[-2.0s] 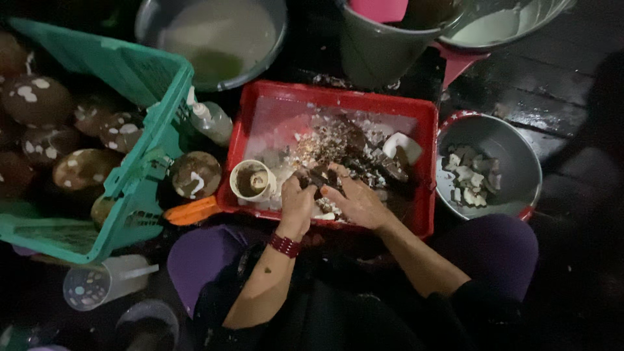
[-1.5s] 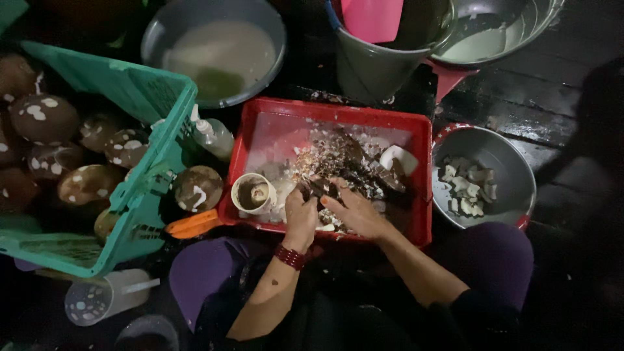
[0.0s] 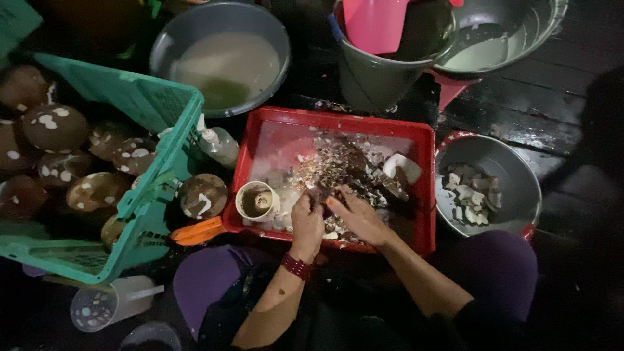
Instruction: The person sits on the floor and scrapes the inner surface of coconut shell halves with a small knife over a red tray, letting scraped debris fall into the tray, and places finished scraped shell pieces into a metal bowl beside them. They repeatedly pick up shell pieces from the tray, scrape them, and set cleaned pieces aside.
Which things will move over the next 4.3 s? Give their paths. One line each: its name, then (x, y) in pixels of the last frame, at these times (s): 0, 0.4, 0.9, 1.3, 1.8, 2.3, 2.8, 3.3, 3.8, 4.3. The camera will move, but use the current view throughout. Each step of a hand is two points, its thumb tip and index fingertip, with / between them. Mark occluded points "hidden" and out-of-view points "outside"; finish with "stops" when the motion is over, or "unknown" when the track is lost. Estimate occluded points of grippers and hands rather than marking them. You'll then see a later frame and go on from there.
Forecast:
small knife: (330, 195) (328, 197) (330, 195) (329, 195) (334, 192) (334, 197) (335, 205) (331, 209) (329, 207) (330, 200)
left hand: (321, 198)/(323, 191) (320, 203)/(322, 195) (316, 198)/(319, 190) (317, 196)/(321, 191) (328, 202)/(327, 196) (311, 191)/(314, 182) (317, 209)/(319, 177) (313, 206)/(318, 181) (317, 210)/(323, 186) (327, 207)/(330, 204)
right hand: (333, 200)/(333, 198) (330, 203)/(332, 198) (331, 205)/(329, 196) (331, 200)/(333, 201) (334, 198)/(337, 199) (341, 188)/(334, 197) (322, 214)/(332, 164) (323, 219)/(332, 180) (325, 217)/(326, 188) (327, 207)/(327, 196)

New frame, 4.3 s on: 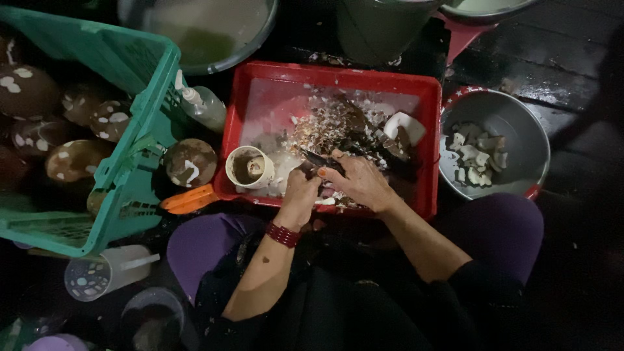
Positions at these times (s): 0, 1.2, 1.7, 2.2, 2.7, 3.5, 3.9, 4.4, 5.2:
left hand: (324, 171)/(327, 168) (321, 173)/(326, 169) (318, 171)/(321, 156) (311, 175)/(320, 153) (319, 179)/(323, 177) (323, 170)/(321, 157) (329, 176)/(325, 166) (329, 175)/(326, 155) (320, 167)/(318, 145)
right hand: (324, 171)/(325, 160) (324, 170)/(335, 152) (338, 157)/(340, 151) (322, 182)/(324, 138) (323, 179)/(330, 157) (332, 163)/(334, 141) (331, 165)/(338, 158) (338, 160)/(343, 135) (329, 172)/(333, 137)

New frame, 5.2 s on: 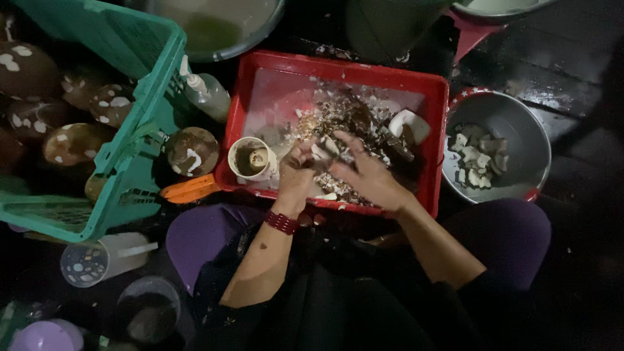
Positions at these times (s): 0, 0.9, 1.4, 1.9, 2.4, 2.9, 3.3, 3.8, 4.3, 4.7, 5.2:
small knife: (339, 156) (336, 160) (337, 158) (336, 157) (342, 158) (340, 154) (350, 144) (361, 131) (350, 145) stops
small white and brown coconut piece: (321, 153) (317, 162) (321, 168) (322, 170) (331, 176) (328, 174) (337, 160) (328, 151) stops
left hand: (322, 161)/(321, 140) (324, 173)/(330, 161) (329, 176)/(333, 171) (327, 173)/(330, 167) (333, 180)/(337, 170) (328, 171)/(331, 163) (324, 166)/(327, 153) (318, 156)/(319, 150) (329, 154)/(326, 146) (329, 156)/(322, 148) (327, 161)/(325, 146)
right hand: (332, 167)/(338, 132) (330, 168)/(336, 142) (331, 163)/(337, 162) (330, 163)/(344, 152) (334, 160)/(345, 175) (337, 160)/(347, 150) (360, 140)/(356, 150) (358, 141)/(364, 137) (349, 158)/(353, 136) (355, 156)/(351, 136) (354, 159)/(350, 139)

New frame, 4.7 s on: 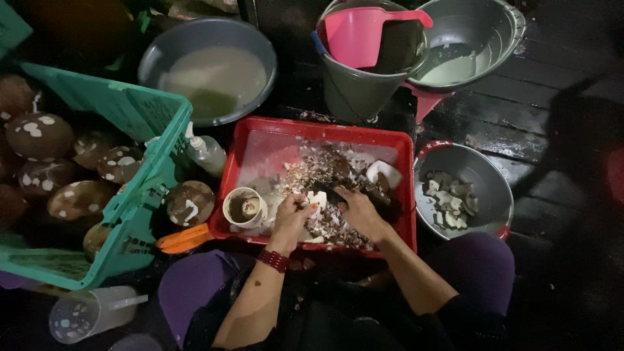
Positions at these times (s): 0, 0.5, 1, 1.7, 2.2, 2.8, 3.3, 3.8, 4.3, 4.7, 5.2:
small white and brown coconut piece: (316, 201) (316, 202) (312, 199) (314, 200) (311, 192) (267, 97) (252, 93) (238, 90) (321, 164) (448, 162) (423, 191)
left hand: (315, 204)/(309, 198) (314, 209)/(312, 195) (314, 203)/(308, 195) (315, 207)/(306, 196) (307, 198)/(306, 189) (254, 115)/(243, 108) (242, 119)/(244, 127) (233, 108)/(232, 112) (256, 130)/(250, 132) (288, 184)/(282, 179) (294, 202)/(294, 196)
right hand: (339, 204)/(335, 185) (339, 207)/(334, 188) (338, 206)/(332, 189) (338, 206)/(333, 189) (338, 199)/(332, 179) (266, 104)/(265, 94) (248, 107)/(245, 102) (231, 97)/(249, 94) (323, 174)/(323, 167) (427, 174)/(429, 164) (352, 219)/(348, 203)

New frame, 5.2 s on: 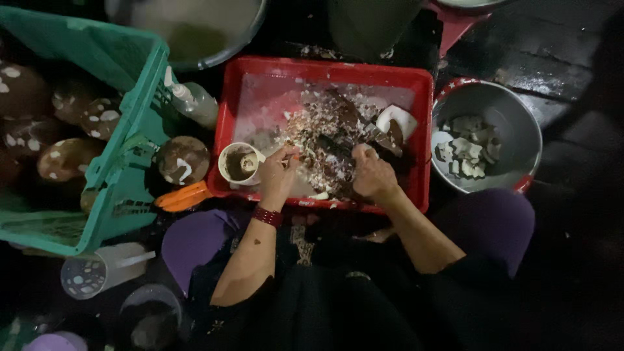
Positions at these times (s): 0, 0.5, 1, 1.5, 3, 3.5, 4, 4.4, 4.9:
small knife: (346, 156) (404, 113) (394, 111) (357, 129) (337, 148) (325, 157) (325, 155) (322, 151) (334, 134)
brown-skinned coconut piece: (345, 111) (345, 111) (334, 105) (324, 141) (313, 157) (311, 159) (313, 166) (313, 166) (330, 170)
left hand: (298, 153)/(298, 147) (315, 155)/(319, 141) (338, 110)/(339, 98) (315, 149)/(318, 140) (312, 159)/(317, 144) (318, 166)/(323, 159) (320, 166)/(321, 167) (318, 165)/(324, 159) (331, 176)/(332, 154)
right hand: (360, 170)/(357, 153) (409, 140)/(414, 133) (396, 132)/(409, 116) (351, 139)/(356, 121) (333, 157)/(338, 123) (324, 167)/(333, 121) (324, 165)/(335, 137) (322, 161)/(332, 128) (329, 141)/(345, 128)

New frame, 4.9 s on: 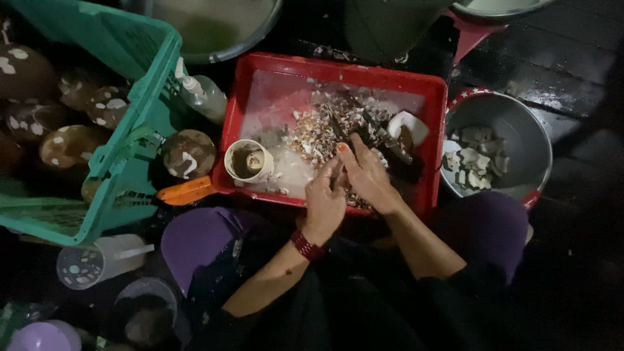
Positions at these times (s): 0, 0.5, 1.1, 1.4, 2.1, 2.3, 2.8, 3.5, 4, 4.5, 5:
small knife: (342, 137) (326, 161) (330, 154) (334, 144) (336, 155) (336, 152) (340, 142) (336, 148) (335, 151) (353, 141) (329, 163)
brown-skinned coconut piece: (336, 174) (314, 167) (326, 172) (337, 176) (321, 165) (324, 167) (335, 177) (324, 167) (326, 168) (328, 152) (310, 162)
left hand: (337, 179)/(340, 157) (326, 171)/(323, 174) (335, 171)/(328, 174) (344, 179)/(338, 176) (328, 169)/(326, 165) (332, 171)/(331, 163) (340, 169)/(338, 161) (335, 170)/(334, 164) (336, 172)/(334, 164) (327, 157)/(327, 149) (322, 169)/(327, 159)
right hand: (337, 144)/(354, 131) (324, 167)/(336, 124) (330, 160)/(339, 144) (334, 151)/(344, 146) (333, 164)/(343, 134) (334, 161)/(343, 144) (339, 153)/(343, 142) (337, 160)/(344, 139) (335, 158)/(342, 139) (353, 146)/(346, 134) (330, 173)/(340, 144)

